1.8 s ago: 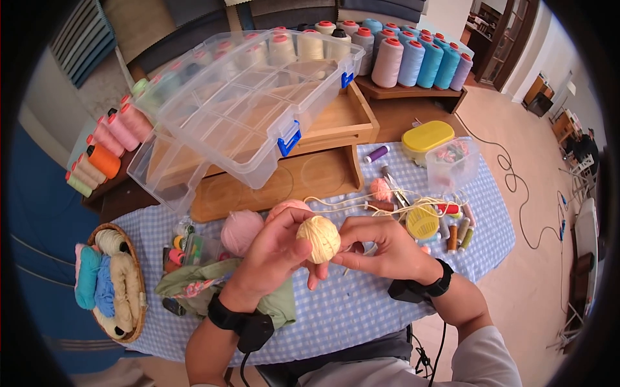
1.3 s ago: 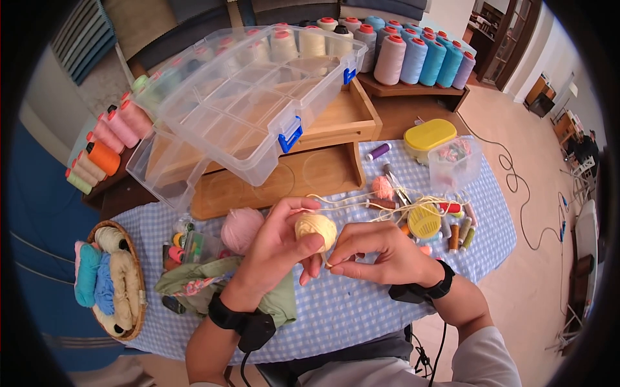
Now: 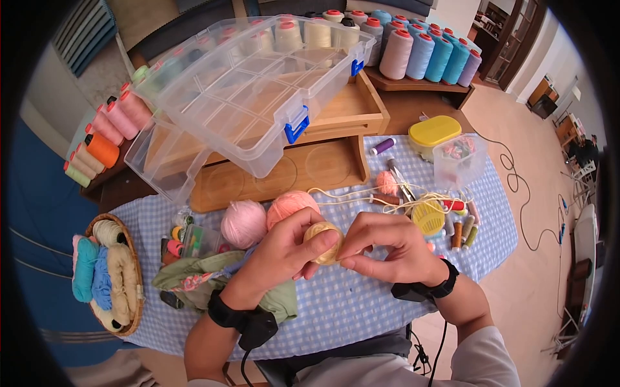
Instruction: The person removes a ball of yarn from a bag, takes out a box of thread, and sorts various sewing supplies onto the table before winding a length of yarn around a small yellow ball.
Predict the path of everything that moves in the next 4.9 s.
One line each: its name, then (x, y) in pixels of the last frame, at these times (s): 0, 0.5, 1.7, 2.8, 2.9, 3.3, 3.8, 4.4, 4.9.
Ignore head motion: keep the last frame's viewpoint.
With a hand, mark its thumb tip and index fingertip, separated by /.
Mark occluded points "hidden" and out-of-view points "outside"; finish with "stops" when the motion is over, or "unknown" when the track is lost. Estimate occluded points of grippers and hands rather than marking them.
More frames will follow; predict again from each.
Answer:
small yellow yarn ball: (323, 243) (322, 246) (326, 272) (333, 223) (333, 222) (330, 228) (324, 227) (318, 226) (326, 235)
left hand: (336, 231)/(330, 238) (337, 236)/(331, 241) (343, 276)/(343, 240) (329, 228)/(330, 207) (329, 227)/(326, 205) (324, 224)/(322, 217) (321, 227)/(325, 212) (314, 225)/(321, 216) (322, 234)/(330, 219)
right hand: (347, 266)/(344, 259) (348, 254)/(347, 248) (347, 268)/(326, 248) (346, 237)/(335, 205) (346, 237)/(336, 204) (344, 242)/(335, 219) (345, 240)/(335, 217) (346, 242)/(346, 241) (349, 239)/(337, 218)

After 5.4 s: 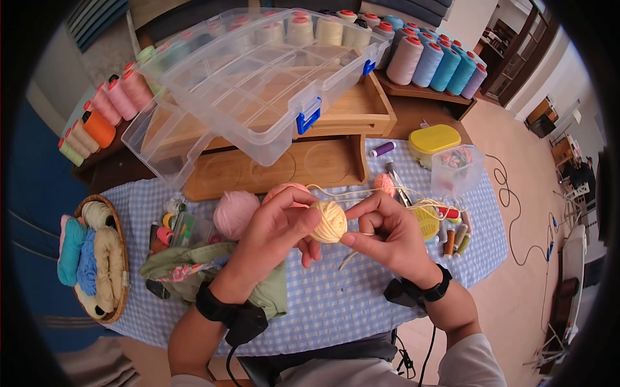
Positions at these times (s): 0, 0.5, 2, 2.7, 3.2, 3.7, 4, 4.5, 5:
small yellow yarn ball: (325, 222) (326, 221) (316, 212) (314, 223) (321, 242) (329, 258) (337, 224) (330, 226) (327, 235)
left hand: (317, 213)/(321, 210) (324, 218)/(334, 222) (314, 209)/(321, 197) (309, 202)/(322, 219) (314, 221)/(338, 234) (315, 227)/(345, 223) (337, 245)/(333, 205) (323, 226)/(329, 208) (319, 220)/(331, 218)
right hand: (344, 240)/(349, 217) (342, 241)/(349, 220) (339, 259)/(342, 252) (342, 242)/(343, 236) (339, 258)/(335, 211) (337, 283)/(325, 233) (337, 252)/(340, 204) (336, 256)/(338, 207) (337, 264)/(331, 207)

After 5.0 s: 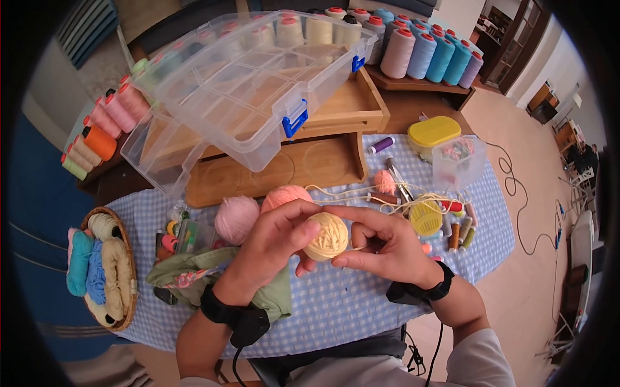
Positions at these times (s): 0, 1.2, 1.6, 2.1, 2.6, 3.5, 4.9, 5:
small yellow yarn ball: (325, 236) (319, 235) (325, 248) (326, 229) (318, 226) (325, 220) (318, 220) (317, 222)
left hand: (315, 222)/(329, 219) (318, 225)/(328, 234) (308, 228)/(324, 261) (329, 233)/(333, 210) (314, 219)/(323, 204) (324, 232)/(320, 193) (320, 225)/(319, 199) (317, 223)/(318, 198)
right hand: (336, 264)/(327, 207) (339, 254)/(326, 211) (338, 271)/(317, 220) (334, 249)/(329, 210) (340, 236)/(326, 209) (335, 243)/(331, 204) (348, 230)/(352, 226) (347, 231)/(350, 226)

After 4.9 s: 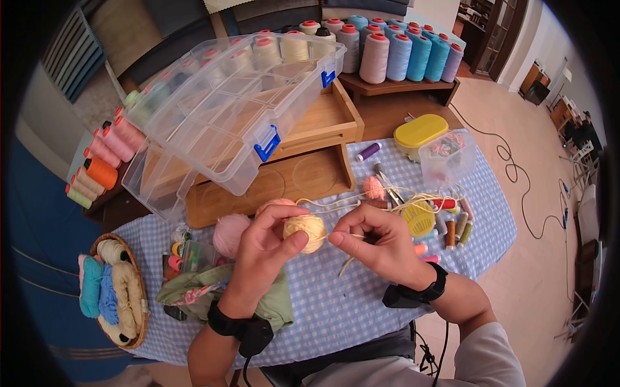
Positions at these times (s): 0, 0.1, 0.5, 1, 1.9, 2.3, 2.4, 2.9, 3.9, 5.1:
small yellow yarn ball: (304, 233) (303, 234) (304, 237) (308, 238) (312, 237) (303, 237) (304, 237) (310, 250) (301, 238) (301, 233)
left hand: (306, 238)/(304, 213) (303, 236)/(303, 212) (300, 233)/(307, 217) (292, 231)/(313, 205) (309, 245)/(307, 215) (294, 234)/(307, 214) (290, 231)/(306, 213) (292, 228)/(310, 221) (302, 240)/(302, 217) (311, 248)/(304, 211)
right hand: (333, 240)/(337, 235) (333, 240)/(335, 236) (329, 244)/(332, 243) (329, 243)/(318, 218) (323, 261)/(319, 217) (324, 255)/(317, 216) (324, 254)/(318, 219) (322, 271)/(309, 234) (324, 252)/(325, 234) (324, 249)/(314, 223)

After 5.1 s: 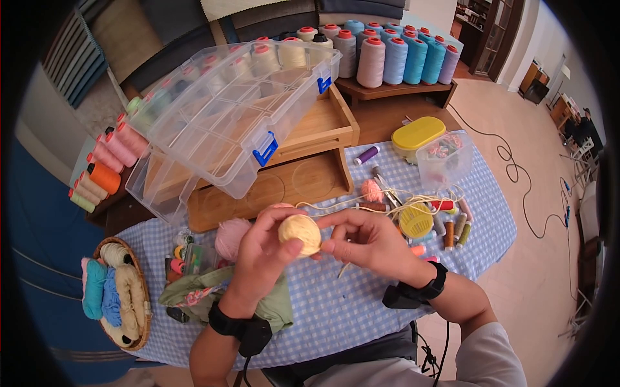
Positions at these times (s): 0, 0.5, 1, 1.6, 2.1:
small yellow yarn ball: (299, 235) (280, 236) (291, 230) (297, 234) (299, 236)
left hand: (308, 250)/(303, 214) (263, 225)/(296, 216) (276, 220)/(298, 215) (291, 232)/(299, 212) (286, 226)/(303, 214)
right hand: (321, 250)/(312, 225) (350, 204)/(345, 205) (344, 222)/(348, 212) (324, 259)/(322, 243) (324, 263)/(318, 257)

